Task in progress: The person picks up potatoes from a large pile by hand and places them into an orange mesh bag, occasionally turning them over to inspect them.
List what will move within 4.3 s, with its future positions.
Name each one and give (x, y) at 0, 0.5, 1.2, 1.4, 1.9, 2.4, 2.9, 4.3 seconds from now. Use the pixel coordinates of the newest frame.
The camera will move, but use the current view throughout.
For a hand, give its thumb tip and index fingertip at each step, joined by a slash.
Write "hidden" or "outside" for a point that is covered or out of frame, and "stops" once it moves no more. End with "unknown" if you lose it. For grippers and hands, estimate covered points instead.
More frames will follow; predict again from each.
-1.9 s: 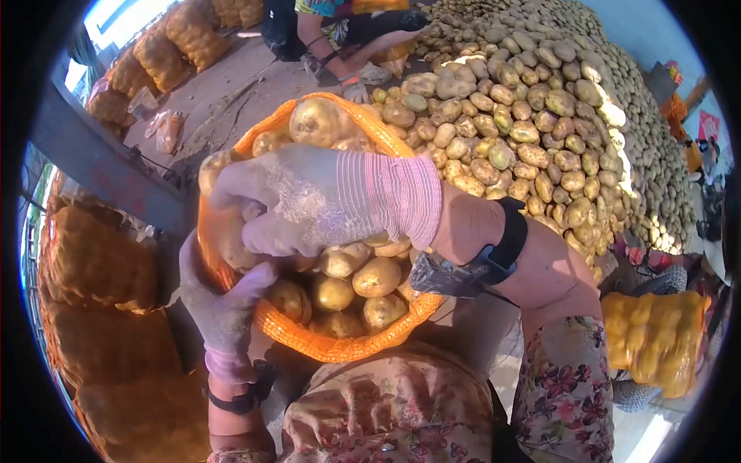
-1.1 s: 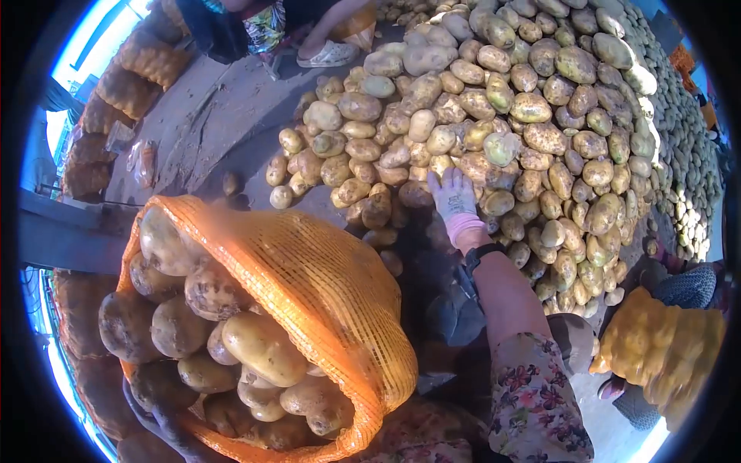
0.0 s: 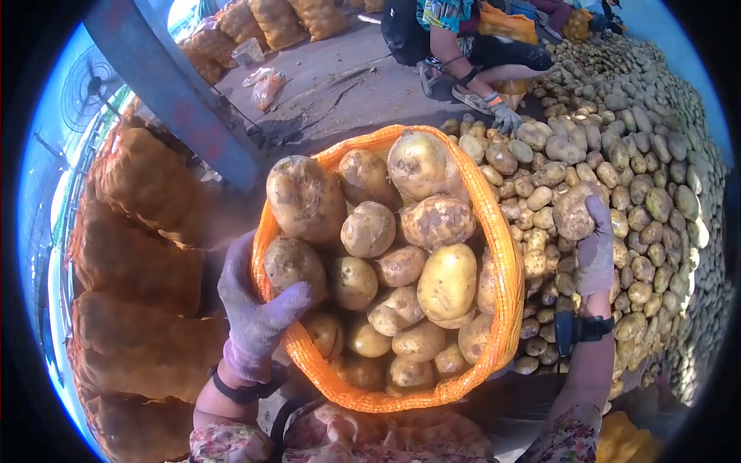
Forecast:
open orange mesh bag: (388, 269) (380, 284) (401, 272) (398, 270) (377, 294) (364, 304) (370, 311) (422, 309)
large round rough potato: (577, 212) (543, 223) (423, 258) stops
greenish potato: hidden hidden hidden (577, 275) (543, 303) (320, 340) (315, 334) (318, 304)
left hand: (309, 288)/(272, 226) (316, 283)/(284, 228) (286, 285)/(261, 229) (303, 287)/(266, 231) (305, 291)/(278, 228) (313, 351)/(302, 322) (325, 377)/(290, 334) (299, 366)/(310, 341)
right hand: (588, 206)/(584, 190) (381, 291)/(358, 244) (584, 252)/(603, 242) (571, 270)/(584, 256) (531, 370)/(573, 243) (330, 379)/(294, 298) (316, 367)/(282, 289) (569, 342)/(583, 334)

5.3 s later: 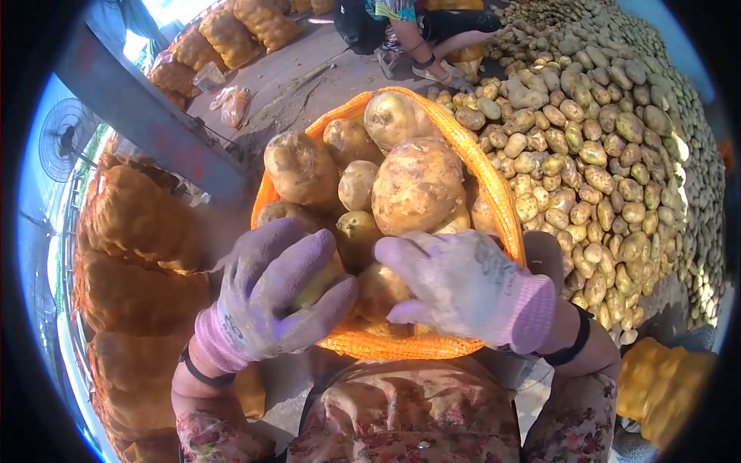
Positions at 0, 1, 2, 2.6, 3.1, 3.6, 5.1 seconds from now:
open orange mesh bag: (388, 222) (413, 219) (408, 243) (400, 224) (376, 246) (372, 256) (328, 248)
greenish potato: (313, 278) (304, 282) hidden (284, 302) (289, 266) (296, 267) (287, 286)
brown potato: (384, 292) (343, 295) (343, 295) (343, 295) (343, 295) hidden hidden
round tan potato: hidden hidden (361, 240) (359, 256) stops
yellow-green blemished potato: hidden hidden hidden hidden (480, 285) (387, 321) (370, 368)
left hand: (317, 299)/(351, 286) (318, 317)/(361, 291) (315, 314)/(314, 285) (305, 322)/(322, 317) (327, 337)/(344, 334) (327, 350)/(342, 343) (365, 385)/(371, 347)
right hand: (403, 320)/(387, 248) (531, 300)/(533, 294) (453, 279)/(474, 212) (581, 287)/(601, 277) (491, 330)/(476, 236) (398, 354)/(369, 284) (377, 383)/(366, 320)

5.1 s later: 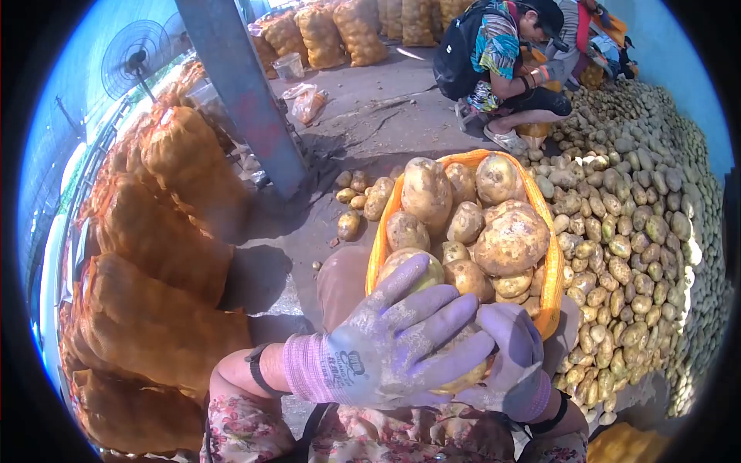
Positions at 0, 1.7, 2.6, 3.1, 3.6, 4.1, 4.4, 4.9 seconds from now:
open orange mesh bag: (465, 255) (452, 248) (490, 283) (463, 275) (477, 257) (488, 264) (470, 274) (467, 274)
greenish potato: (411, 272) (411, 272) (407, 273) (407, 271) (406, 269) (414, 227) (414, 235) (414, 248)
oblong tan potato: hidden hidden hidden (573, 353) (588, 325) (448, 229) (455, 230) (455, 230)
left hand: (450, 374)/(485, 333) (242, 152)/(244, 150) (399, 302)/(423, 290) (385, 289)/(407, 271) (382, 309)/(424, 306) (396, 304)/(422, 303) (374, 296)/(375, 248) (372, 298)/(405, 288)
right hand: (442, 381)/(472, 317) (465, 352)/(458, 325) (415, 361)/(414, 344) (563, 344)/(575, 344) (588, 322)/(597, 319) (457, 260)/(444, 237) (590, 278)/(605, 256) (570, 343)/(584, 334)

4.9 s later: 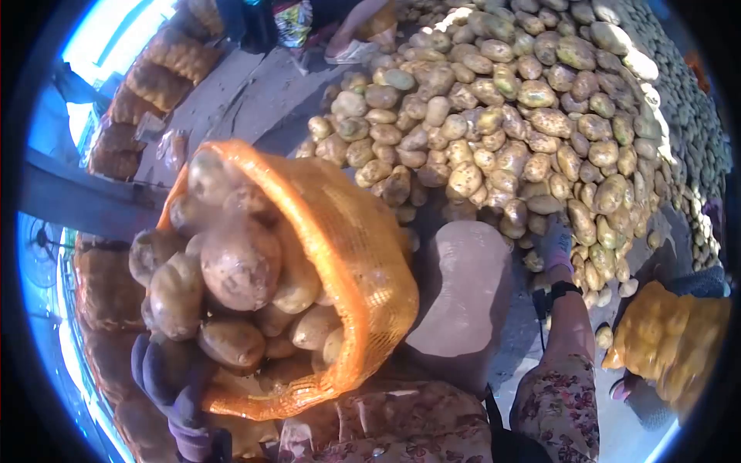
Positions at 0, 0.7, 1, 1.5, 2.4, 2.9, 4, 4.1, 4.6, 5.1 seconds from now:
open orange mesh bag: (287, 280) (217, 332) (200, 344) (281, 312) (243, 299) (263, 306) (253, 297) (276, 295) (291, 292) (235, 303)
greenish potato: (173, 325) (186, 337) (176, 345) (173, 363) (174, 353) (172, 351) (174, 351) (175, 354) (178, 356) (172, 354)
yellow potato: hidden (268, 388) (255, 382) (236, 393) (241, 393) (241, 393) (241, 393) (241, 393) hidden hidden
round tan potato: hidden hidden hidden hidden (480, 192) (294, 340) (301, 341) stops
left hand: (199, 369)/(193, 362) (226, 402)/(227, 403) (224, 403)/(214, 410) (243, 423)/(223, 408) (239, 405)/(240, 407) (237, 405)/(227, 403) (238, 403)/(238, 408) (234, 405)/(234, 405) (241, 416)/(230, 396) (242, 397)/(238, 404)
right hand: (533, 235)/(547, 216) (272, 422)/(239, 374) (249, 426)/(221, 368) (277, 435)/(269, 421) (458, 230)/(484, 149) (316, 355)/(282, 342) (506, 265)/(520, 254) (501, 269)/(517, 256) (484, 267)/(504, 267) (540, 215)/(556, 181)

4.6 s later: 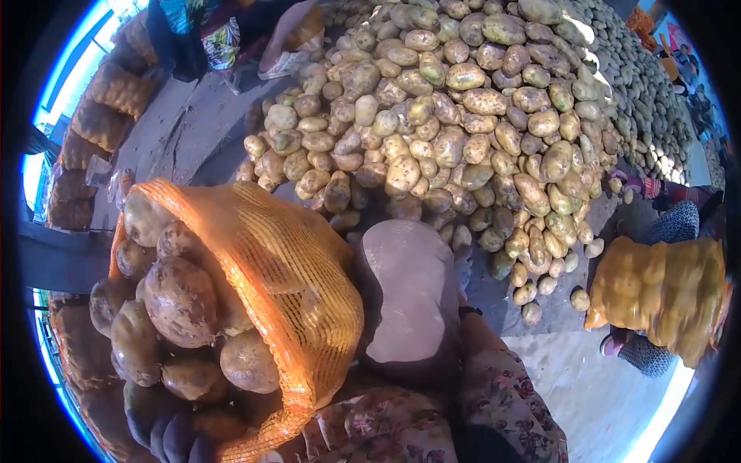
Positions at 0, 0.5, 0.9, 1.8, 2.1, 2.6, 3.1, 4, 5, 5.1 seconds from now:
open orange mesh bag: (237, 318) (178, 347) (177, 356) (226, 305) (186, 334) (174, 386) (197, 374) (213, 335) (178, 379) (178, 380)
large speckled yellow potato: hidden (468, 184) (167, 365) (194, 368) stops
yellow potato: hidden hidden hidden hidden (414, 160) (255, 427) (274, 439) (273, 418) hidden hidden
left hand: (219, 449)/(204, 431) (220, 430)/(215, 438) (220, 432)/(215, 436) (236, 439)/(232, 422) (234, 429)/(231, 423) (240, 445)/(230, 448) (252, 448)/(251, 431) (263, 440)/(254, 427) (265, 443)/(260, 451) (263, 449)/(244, 453)
right hand: (440, 256)/(461, 253) (475, 195)/(488, 157) (162, 383)/(136, 354) (376, 206)/(373, 173) (408, 162)/(419, 130) (270, 448)/(209, 425) (292, 455)/(211, 428) (463, 242)/(467, 225) (279, 434)/(230, 423) (266, 429)/(220, 414)

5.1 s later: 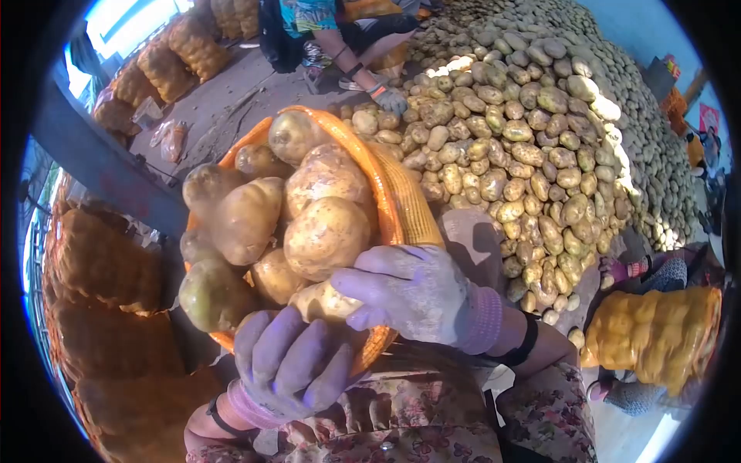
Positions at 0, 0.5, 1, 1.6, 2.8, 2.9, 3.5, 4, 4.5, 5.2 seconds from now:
open orange mesh bag: (315, 241) (360, 239) (325, 238) (335, 239) (333, 252) (330, 248) (316, 256) stops
long pale potato: (326, 302) (358, 291) (350, 300) hidden (353, 299) stops
large smooth oval potato: hidden hidden hidden hidden (578, 205) (568, 202) (370, 308) (308, 293) (273, 305) (309, 259)
small mottled potato: hidden hidden hidden hidden hidden hidden hidden (458, 267) (476, 260) hidden
left hand: (343, 350)/(341, 336) (369, 359)/(351, 292) (342, 334)/(354, 316) (362, 370)/(318, 337) (315, 354)/(287, 323) (314, 366)/(282, 341) (399, 385)/(287, 206) (323, 320)/(257, 219) (255, 322)/(217, 245) (317, 266)/(266, 195)
right hand: (360, 323)/(341, 284) (493, 218)/(494, 212) (488, 241)/(492, 237) (291, 328)/(268, 305) (567, 202)/(589, 200) (559, 207)/(577, 188) (409, 351)/(351, 220) (419, 246)/(437, 199) (500, 197)/(483, 185) (401, 275)/(383, 195)

